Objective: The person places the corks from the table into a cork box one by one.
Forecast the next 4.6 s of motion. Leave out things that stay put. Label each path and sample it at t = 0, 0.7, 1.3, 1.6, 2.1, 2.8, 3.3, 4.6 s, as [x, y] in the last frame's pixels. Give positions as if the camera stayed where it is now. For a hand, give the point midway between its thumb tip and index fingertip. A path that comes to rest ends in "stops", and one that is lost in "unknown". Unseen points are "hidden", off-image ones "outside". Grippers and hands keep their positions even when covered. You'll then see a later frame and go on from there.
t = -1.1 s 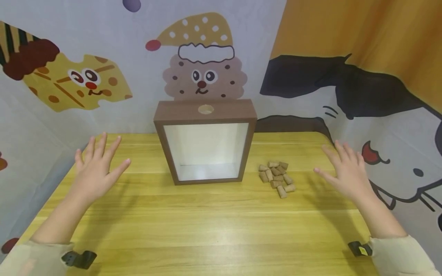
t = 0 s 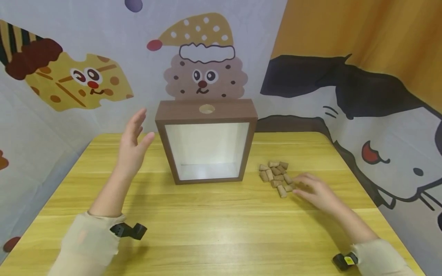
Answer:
tan wine cork: [290, 188] [290, 188] [291, 186] [290, 181] [283, 170] [262, 141] [243, 116] [207, 101]
left hand: [150, 119] [169, 107] [173, 108] [173, 108] [172, 109] [169, 108] stops
right hand: [294, 186] [290, 189] [291, 187] [292, 183] [286, 173] [264, 144] [246, 119] [209, 100]

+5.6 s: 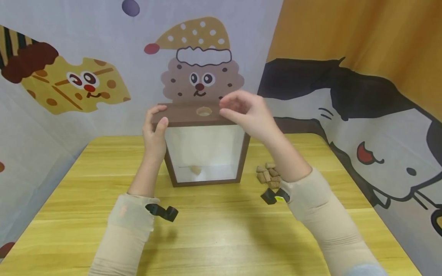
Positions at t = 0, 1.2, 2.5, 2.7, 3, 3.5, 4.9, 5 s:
tan wine cork: [283, 191] [283, 191] [285, 192] [284, 189] [280, 181] [268, 164] [210, 95] [209, 96]
right hand: [222, 107] [281, 179] [285, 191] [285, 188] [281, 181] [270, 165] [211, 94] [210, 95]

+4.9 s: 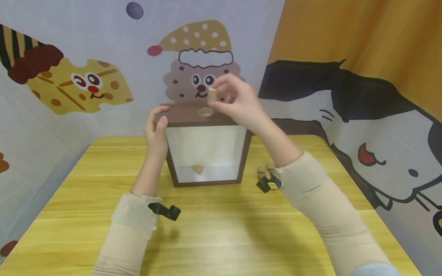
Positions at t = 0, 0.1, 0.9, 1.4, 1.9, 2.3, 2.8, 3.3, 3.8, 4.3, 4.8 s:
tan wine cork: [212, 96] [210, 97] [193, 178] stops
tan wine cork: [285, 180] [285, 180] [285, 180] [285, 180] [285, 180] [285, 180] [285, 180] [286, 181] [286, 181] [286, 177] [280, 163]
right hand: [213, 95] [211, 96] [211, 103] [237, 117] [269, 150] [283, 164] [289, 174] [287, 178] [287, 180] [287, 175] [283, 162]

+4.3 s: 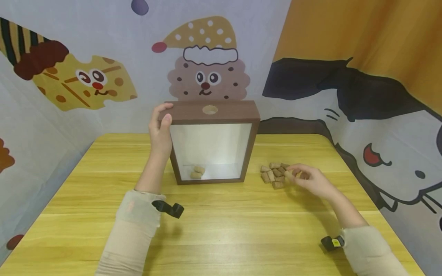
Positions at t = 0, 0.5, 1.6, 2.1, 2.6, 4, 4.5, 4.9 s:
tan wine cork: [290, 176] [285, 162] [233, 101] [213, 93] [210, 105] [233, 165] stops
right hand: [291, 174] [287, 161] [236, 101] [215, 92] [213, 98] [278, 168] [282, 182] [280, 185]

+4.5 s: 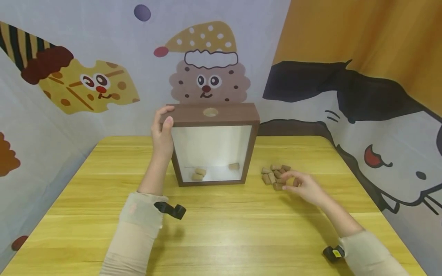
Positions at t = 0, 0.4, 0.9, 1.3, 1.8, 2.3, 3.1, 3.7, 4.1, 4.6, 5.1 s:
tan wine cork: [278, 186] [278, 186] [279, 186] [278, 184] [271, 174] [258, 154] [230, 106] [213, 100] [209, 175] stops
right hand: [283, 184] [281, 187] [280, 187] [278, 183] [273, 174] [262, 156] [234, 107] [215, 99] [215, 103] [231, 107] [259, 130]

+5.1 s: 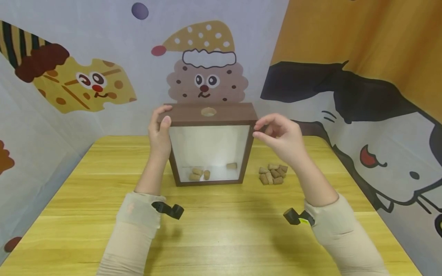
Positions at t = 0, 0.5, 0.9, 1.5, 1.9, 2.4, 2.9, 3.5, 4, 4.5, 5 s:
tan wine cork: [278, 181] [278, 181] [278, 181] [278, 181] [277, 181] [278, 179] [275, 172] [262, 152] [236, 118] [213, 100] [209, 103]
right hand: [257, 130] [273, 157] [280, 170] [281, 180] [279, 181] [279, 179] [278, 168] [262, 152] [237, 117] [214, 98] [209, 101]

